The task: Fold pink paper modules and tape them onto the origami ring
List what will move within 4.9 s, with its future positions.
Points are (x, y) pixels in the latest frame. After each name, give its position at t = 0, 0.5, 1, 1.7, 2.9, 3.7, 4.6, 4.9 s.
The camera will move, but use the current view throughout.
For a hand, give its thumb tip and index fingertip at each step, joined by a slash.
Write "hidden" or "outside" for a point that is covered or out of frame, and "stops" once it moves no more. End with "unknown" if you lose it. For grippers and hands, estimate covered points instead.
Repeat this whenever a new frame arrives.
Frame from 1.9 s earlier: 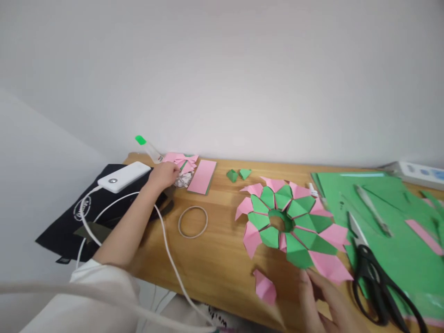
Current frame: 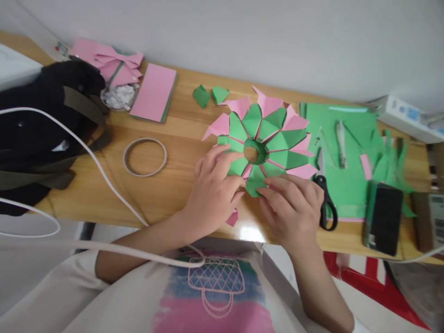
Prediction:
green and pink origami ring: (258, 148) (260, 157) (261, 158) (264, 158) (266, 149) stops
folded pink paper module: (232, 218) (232, 218) (228, 214) (240, 218) (236, 187) (235, 188) (235, 194) (236, 196)
left hand: (244, 185)/(241, 189) (246, 183)/(241, 191) (217, 219)/(221, 214) (227, 210)/(235, 209) (229, 183)/(233, 182) (232, 184)/(235, 184) (225, 190)/(236, 189) (225, 192)/(237, 191)
right hand: (261, 192)/(260, 192) (264, 202)/(261, 203) (264, 203)/(263, 201) (263, 200)/(259, 197) (262, 193)/(260, 188) (262, 193)/(258, 189) (260, 194)/(254, 190) (257, 194)/(253, 191)

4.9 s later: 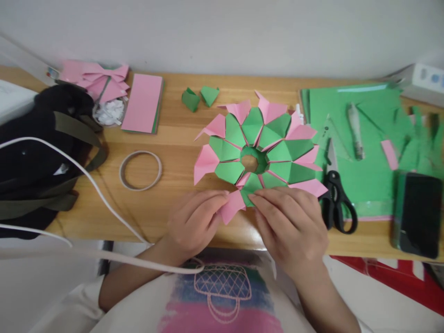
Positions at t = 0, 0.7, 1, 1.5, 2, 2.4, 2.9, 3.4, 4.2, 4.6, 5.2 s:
folded pink paper module: (232, 206) (234, 208) (233, 206) (226, 207) (225, 205) (224, 205) (223, 210) (218, 228) (216, 270) (215, 224) (213, 216)
left hand: (219, 203)/(232, 201) (220, 208)/(230, 203) (224, 205)/(231, 194) (234, 218)/(236, 190) (233, 214)/(233, 193) (231, 216)/(233, 192) (224, 218)/(227, 198) (218, 244)/(229, 218) (214, 297)/(233, 250) (217, 234)/(227, 216) (216, 216)/(223, 203)
right hand: (256, 203)/(250, 201) (255, 204)/(249, 199) (251, 203)/(247, 200) (244, 209)/(241, 203) (245, 208)/(241, 204) (246, 208)/(241, 205) (249, 217)/(240, 207) (238, 247)/(220, 239) (222, 276)/(217, 280) (255, 242)/(251, 243) (245, 214)/(245, 212)

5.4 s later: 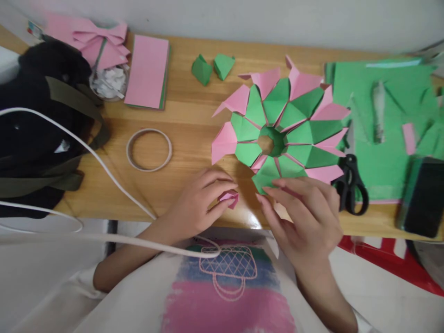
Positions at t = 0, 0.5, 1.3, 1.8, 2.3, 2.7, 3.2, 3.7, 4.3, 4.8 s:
left hand: (233, 197)/(240, 188) (264, 195)/(266, 205) (271, 191)/(276, 207) (273, 190)/(277, 207) (276, 193)/(278, 206) (274, 190)/(273, 206) (273, 191)/(273, 206) (272, 187)/(270, 201) (271, 190)/(273, 203) (273, 186)/(271, 204)
right hand: (263, 195)/(267, 192) (268, 197)/(272, 197) (272, 197)/(275, 197) (276, 197)/(280, 196) (277, 198)/(283, 190) (282, 202)/(279, 201) (280, 199)/(286, 207) (279, 196)/(278, 199) (278, 198)/(282, 201) (281, 201)/(287, 202)

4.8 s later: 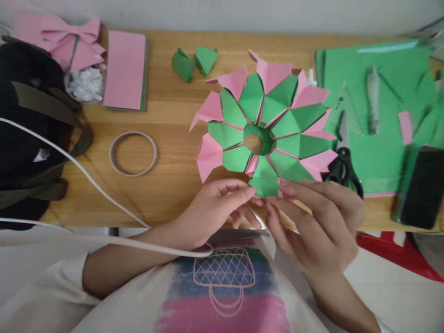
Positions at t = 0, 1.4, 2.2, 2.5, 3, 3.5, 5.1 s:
green and pink origami ring: (262, 131) (262, 133) (264, 132) (265, 133) (267, 133) (266, 134) (268, 139)
left hand: (259, 187)/(257, 206) (267, 192)/(266, 209) (269, 191)/(265, 209) (271, 198)/(265, 207) (269, 196)/(265, 207) (266, 195)/(265, 208) (274, 201)/(265, 216)
right hand: (268, 202)/(274, 203) (269, 200)/(273, 200) (275, 205)/(276, 203) (276, 208)/(277, 203) (279, 207)/(275, 195) (275, 199)/(275, 199) (275, 208)/(282, 221)

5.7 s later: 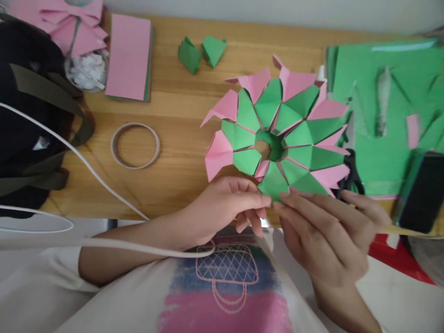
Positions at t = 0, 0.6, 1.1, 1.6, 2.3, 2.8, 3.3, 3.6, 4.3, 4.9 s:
left hand: (279, 200)/(265, 213) (280, 200)/(269, 218) (276, 202)/(270, 219) (275, 204)/(271, 216) (274, 205)/(266, 217) (268, 253)/(262, 251) (228, 194)/(232, 183) (222, 187)/(232, 182) (223, 188)/(237, 183) (218, 194)/(238, 187)
right hand: (282, 209)/(277, 211) (279, 206)/(284, 205) (278, 207)/(282, 206) (276, 204)/(279, 204) (277, 204)/(276, 207) (275, 200)/(276, 195) (275, 196)/(273, 187) (277, 194)/(271, 186) (273, 194)/(266, 188) (269, 195)/(262, 188)

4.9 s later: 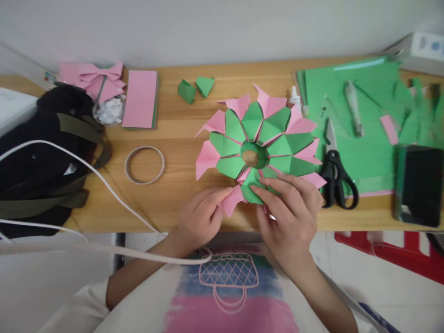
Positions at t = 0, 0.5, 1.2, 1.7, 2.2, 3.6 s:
folded pink paper module: (232, 200) (234, 202) (236, 205) (238, 206) (235, 209) (234, 210)
left hand: (216, 200)/(233, 191) (216, 203)/(234, 193) (216, 203)/(238, 189) (221, 204)/(238, 192) (223, 205)/(234, 196) (227, 209)/(240, 193)
right hand: (260, 197)/(253, 190) (259, 194)/(251, 193) (256, 195)/(249, 193) (254, 196)/(247, 196) (249, 199)/(244, 197) (253, 199)/(245, 201)

